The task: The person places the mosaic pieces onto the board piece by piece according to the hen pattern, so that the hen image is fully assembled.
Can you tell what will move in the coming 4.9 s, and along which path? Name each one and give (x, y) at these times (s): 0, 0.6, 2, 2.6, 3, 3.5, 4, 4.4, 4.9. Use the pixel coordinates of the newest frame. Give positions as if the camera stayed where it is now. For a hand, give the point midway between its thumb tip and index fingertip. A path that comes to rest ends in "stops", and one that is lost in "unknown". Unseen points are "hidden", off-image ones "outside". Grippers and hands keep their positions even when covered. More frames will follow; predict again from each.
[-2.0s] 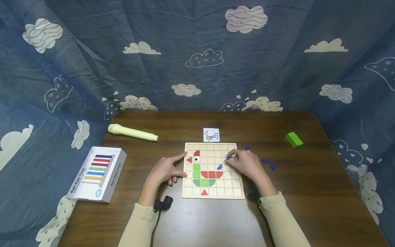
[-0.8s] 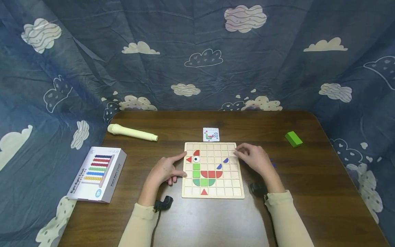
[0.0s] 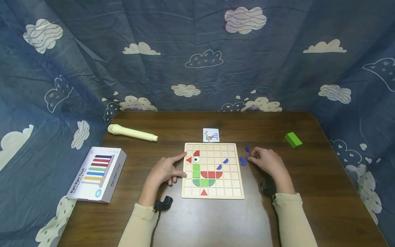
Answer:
blue semicircle mosaic piece: (248, 158) (246, 157) (244, 156) (227, 168) stops
right hand: (255, 158) (254, 157) (247, 157) (232, 167) (231, 167) (258, 158) (247, 164) (253, 160) (251, 161)

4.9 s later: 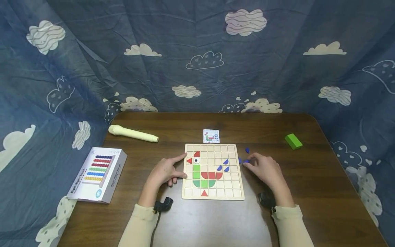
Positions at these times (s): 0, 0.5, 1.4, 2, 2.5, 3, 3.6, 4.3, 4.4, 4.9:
blue semicircle mosaic piece: (246, 162) (230, 174) (229, 176) stops
blue semicircle mosaic piece: (241, 161) (241, 161) (241, 161) (241, 161) (241, 161) (243, 161) (233, 176) (237, 167) (237, 165) (234, 160)
right hand: (251, 162) (234, 174) (231, 177) (235, 173) (245, 160) (248, 161) (239, 176) (242, 167) (242, 165) (240, 163)

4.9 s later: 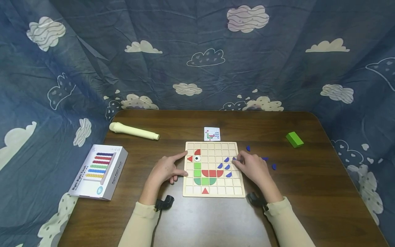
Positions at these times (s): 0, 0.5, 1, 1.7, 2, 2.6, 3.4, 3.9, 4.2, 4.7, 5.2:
blue semicircle mosaic piece: (248, 148) (248, 148) (249, 148) (237, 162) (233, 166) stops
blue semicircle mosaic piece: (265, 159) (265, 159) (265, 159) (265, 159) (265, 159) (265, 159) (265, 159) (262, 162) (241, 170) (236, 174) (236, 174)
right hand: (241, 161) (239, 159) (256, 148) (243, 163) (239, 167) (240, 166) (269, 159) (266, 161) (246, 170) (241, 174) (243, 174)

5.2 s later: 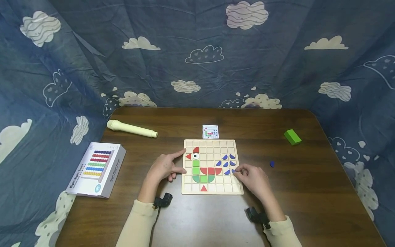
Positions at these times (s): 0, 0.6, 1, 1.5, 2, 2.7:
blue semicircle mosaic piece: (272, 164) (272, 162) (268, 162) (236, 178) stops
right hand: (241, 172) (280, 162) (273, 163) (243, 179) stops

